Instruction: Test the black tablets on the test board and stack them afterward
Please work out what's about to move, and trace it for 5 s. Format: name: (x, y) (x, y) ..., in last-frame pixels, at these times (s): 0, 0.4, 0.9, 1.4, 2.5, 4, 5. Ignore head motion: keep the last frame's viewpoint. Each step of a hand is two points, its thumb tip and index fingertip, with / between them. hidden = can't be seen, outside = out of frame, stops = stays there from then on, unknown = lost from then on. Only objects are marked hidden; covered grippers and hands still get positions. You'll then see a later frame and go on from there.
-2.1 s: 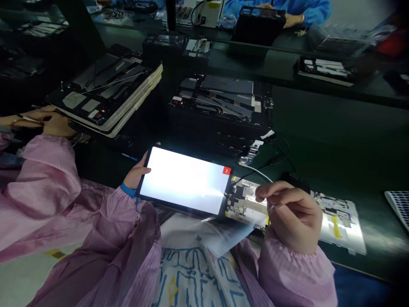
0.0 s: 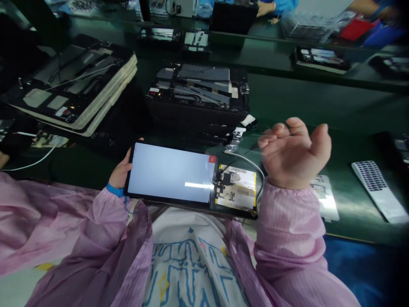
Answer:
clear protective film: (235, 158) (220, 180) (172, 197) (144, 227) hidden hidden hidden
black test cable: (230, 162) (230, 162) (230, 162) (230, 162) (230, 162) (230, 162) (248, 159)
left hand: (135, 161)/(141, 141) (136, 163)/(141, 142) (133, 159)/(142, 144) (109, 159)/(125, 146) (115, 153)/(140, 142) (119, 149)/(143, 141) (131, 149)/(138, 134)
right hand: (319, 121)/(294, 124) (257, 155)/(238, 161) (160, 263)/(143, 226) (156, 258)/(141, 243) (210, 192)/(214, 165) (185, 202)/(169, 191) (229, 173)/(227, 172)

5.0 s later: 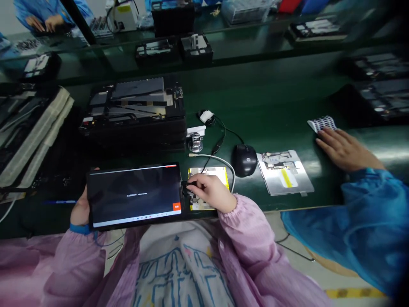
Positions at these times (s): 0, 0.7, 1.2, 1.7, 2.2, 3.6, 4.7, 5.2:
black test cable: (204, 166) (201, 166) (198, 168) (199, 165) hidden (194, 166) (189, 170) (194, 166)
left hand: (83, 191)/(96, 170) (82, 190)/(94, 167) (82, 194)/(98, 167) (83, 191)/(100, 167) (85, 191)/(102, 165) (82, 190)/(107, 170) (89, 187)/(110, 173) (102, 188)/(104, 173)
right hand: (191, 184)/(190, 183) (191, 187)/(192, 190) (188, 196)/(189, 192) (193, 187)/(195, 186) (192, 189)/(192, 191) (190, 187)/(191, 193) (185, 194)/(182, 194) (196, 188)/(197, 190)

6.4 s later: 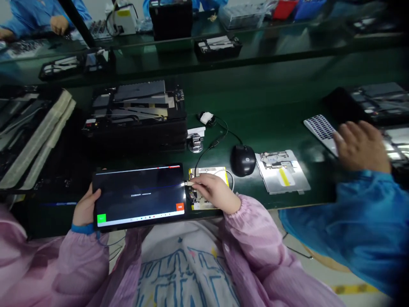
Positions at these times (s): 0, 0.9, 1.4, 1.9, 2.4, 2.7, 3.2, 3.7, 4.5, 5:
black tablet: (140, 196) (140, 197) (140, 197) (144, 198) (143, 201) (143, 201) (143, 202) (147, 199) (143, 203) (135, 207)
white USB cable: (228, 173) (228, 174) (227, 174) (228, 176) (231, 176) (231, 175) (232, 175) (230, 179) (227, 165) (227, 165)
left hand: (107, 186)/(104, 171) (107, 183)/(104, 171) (111, 185)/(105, 171) (105, 188)/(105, 174) (102, 196)/(107, 176) (106, 197)/(105, 176) (104, 195)/(108, 175) (106, 194)/(107, 173) (90, 201)/(107, 176) (83, 210)/(106, 178)
right hand: (192, 185)/(190, 184) (194, 190)/(191, 190) (192, 190)/(188, 192) (191, 193)/(187, 195) (186, 198)/(182, 196) (185, 197)/(183, 198) (187, 197)/(186, 203) (189, 196)/(189, 201) (138, 256)/(111, 238) (86, 306)/(54, 294)

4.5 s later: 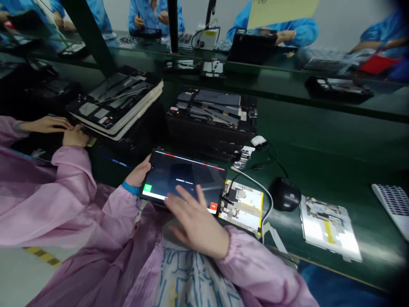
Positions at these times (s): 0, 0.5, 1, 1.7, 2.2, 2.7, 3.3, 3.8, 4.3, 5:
black tablet: (183, 183) (180, 183) (181, 184) (179, 183) (181, 182) (183, 183) (182, 179) (180, 179) (186, 178) (186, 170)
yellow-edged test board: (243, 206) (243, 206) (243, 206) (243, 206) (243, 206) (243, 206) (243, 206) (243, 206) (243, 206) (244, 197)
left hand: (153, 161)/(161, 149) (149, 166)/(162, 150) (149, 165)/(163, 150) (148, 166)/(163, 149) (149, 165)/(164, 150) (148, 164)/(163, 150) (147, 161)/(159, 148) (148, 160)/(156, 148) (160, 155)/(166, 144) (166, 146)/(169, 136)
right hand: (176, 222)/(167, 196) (150, 232)/(136, 211) (166, 257)/(152, 233) (196, 194)/(224, 167) (191, 195)/(222, 170) (207, 197)/(237, 174) (187, 222)/(187, 221) unknown

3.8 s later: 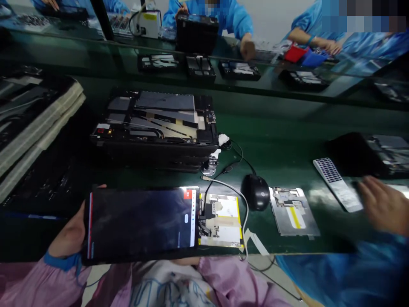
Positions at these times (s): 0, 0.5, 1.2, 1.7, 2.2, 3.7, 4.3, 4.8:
black tablet: (142, 223) (148, 220) (145, 208) (146, 209) (150, 203) (145, 208) stops
yellow-edged test board: (220, 220) (220, 220) (221, 214) (223, 201) (222, 194) (222, 200) stops
black test cable: (210, 186) (210, 186) (210, 186) (210, 186) (210, 186) (210, 186) (210, 186) (206, 174)
left hand: (75, 226)/(99, 187) (92, 215)/(112, 178) (101, 197)/(115, 167) (99, 190)/(115, 164) (96, 190)/(117, 165) (99, 188)/(117, 171) stops

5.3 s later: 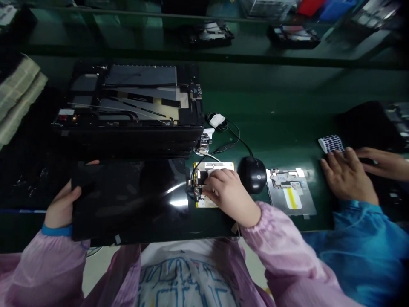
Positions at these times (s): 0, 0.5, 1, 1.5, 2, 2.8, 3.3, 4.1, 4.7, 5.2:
black tablet: (130, 199) (130, 199) (108, 216) (138, 208) (140, 207) (142, 200) stops
blue pen: (22, 211) (22, 211) (22, 211) (22, 211) (23, 220) (137, 237) (143, 233) (151, 232) (136, 230) (127, 247)
right hand: (202, 190)/(203, 185) (203, 188)/(200, 187) (194, 203)/(192, 181) (196, 207)/(175, 203) (176, 217)/(161, 215) (198, 155)/(200, 136) (203, 165)/(201, 145) (186, 202)/(187, 180) (193, 209)/(188, 194) (179, 238)/(176, 242)

